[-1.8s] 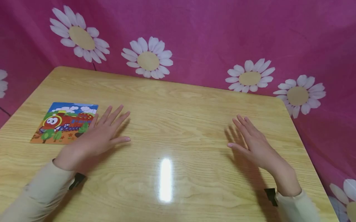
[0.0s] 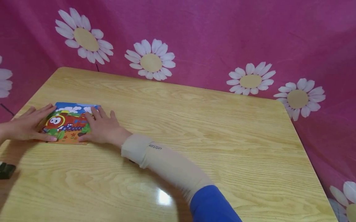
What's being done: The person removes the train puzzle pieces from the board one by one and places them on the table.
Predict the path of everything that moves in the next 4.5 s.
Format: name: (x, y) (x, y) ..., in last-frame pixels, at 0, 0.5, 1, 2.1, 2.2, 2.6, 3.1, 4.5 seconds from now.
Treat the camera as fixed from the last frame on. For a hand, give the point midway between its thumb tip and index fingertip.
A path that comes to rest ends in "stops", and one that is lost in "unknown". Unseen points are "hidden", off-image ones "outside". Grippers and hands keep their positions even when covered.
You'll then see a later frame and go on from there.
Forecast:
train picture puzzle board: (68, 123) (69, 123) (72, 124) (97, 131) (100, 132) (111, 134) (125, 138) (167, 149)
puzzle piece with cloud and red train roof: (89, 113) (89, 113) (89, 113) (113, 119) (116, 120) (126, 122) (139, 127) (181, 137)
puzzle piece with clouds and green hill: (74, 111) (74, 111) (74, 111) (99, 118) (102, 119) (113, 121) (127, 125) (170, 135)
corner puzzle piece with sky and chimney: (61, 110) (61, 110) (61, 110) (86, 118) (89, 119) (100, 121) (115, 125) (159, 134)
red puzzle piece with blue windows: (83, 124) (83, 124) (83, 124) (109, 131) (112, 131) (123, 134) (137, 138) (178, 150)
red puzzle piece with train body and wheels: (69, 123) (69, 123) (69, 123) (96, 130) (99, 130) (110, 134) (124, 137) (166, 148)
puzzle piece with train face: (55, 121) (55, 121) (55, 121) (82, 129) (85, 130) (97, 133) (110, 137) (154, 146)
left hand: (63, 121) (63, 121) (66, 122) (90, 128) (93, 129) (105, 133) (118, 136) (158, 147)

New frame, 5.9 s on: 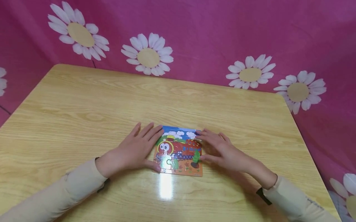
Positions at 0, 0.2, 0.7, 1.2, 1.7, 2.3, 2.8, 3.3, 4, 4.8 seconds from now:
puzzle piece with cloud and red train roof: (191, 138) (191, 138) (192, 138) (193, 137) (196, 136) (235, 139) (250, 139) stops
left hand: (167, 148) (174, 153) (184, 160) unknown
right hand: (199, 145) (200, 139) (201, 135) (200, 134) (202, 132) (238, 136) (252, 137) (253, 137) (206, 129) (189, 130)

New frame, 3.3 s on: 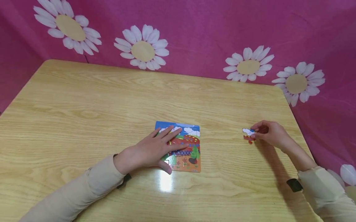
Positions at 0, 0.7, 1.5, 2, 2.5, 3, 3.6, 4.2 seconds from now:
puzzle piece with clouds and green hill: (177, 131) (177, 131) (177, 131) (178, 130) (180, 130) (203, 128) (226, 129) (231, 132)
left hand: (181, 156) (178, 155) (173, 155) stops
right hand: (251, 131) (203, 125) (186, 126) (183, 128) (187, 126) (209, 125) (231, 126) (235, 129)

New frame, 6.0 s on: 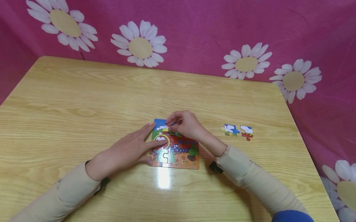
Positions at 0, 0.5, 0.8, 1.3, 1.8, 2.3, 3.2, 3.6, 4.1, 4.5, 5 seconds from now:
corner puzzle piece with sky and chimney: (162, 128) (163, 127) (163, 127) (164, 127) (191, 123) (210, 125) (214, 127) stops
right hand: (170, 125) (170, 123) (169, 122) (171, 122) (195, 117) (213, 119) (215, 121) (211, 124) (198, 138) (195, 139) (194, 138)

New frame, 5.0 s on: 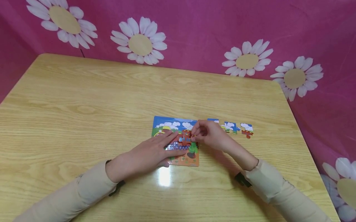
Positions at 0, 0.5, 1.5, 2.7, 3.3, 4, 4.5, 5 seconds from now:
red puzzle piece with blue windows: (187, 140) (199, 140) (249, 146) stops
red puzzle piece with train body and wheels: (175, 140) (175, 140) (175, 140) (175, 140) (175, 140) (175, 138) (192, 137) (219, 140)
right hand: (194, 136) (205, 134) (251, 140) (191, 128) (183, 126) (180, 129) (198, 128) (223, 131)

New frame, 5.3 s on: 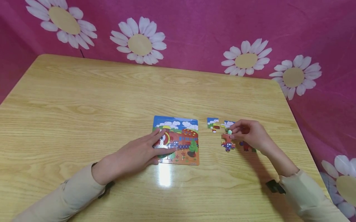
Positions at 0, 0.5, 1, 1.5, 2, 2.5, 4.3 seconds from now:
puzzle piece with train face: (164, 138) (164, 138) (164, 138) (164, 138) (164, 138) (161, 138) (210, 137)
left hand: (170, 153) (170, 153) (170, 153) (165, 153) (161, 154) (160, 155) unknown
right hand: (231, 132) (233, 134) (227, 132) (197, 128) (174, 130) (169, 131) (215, 132)

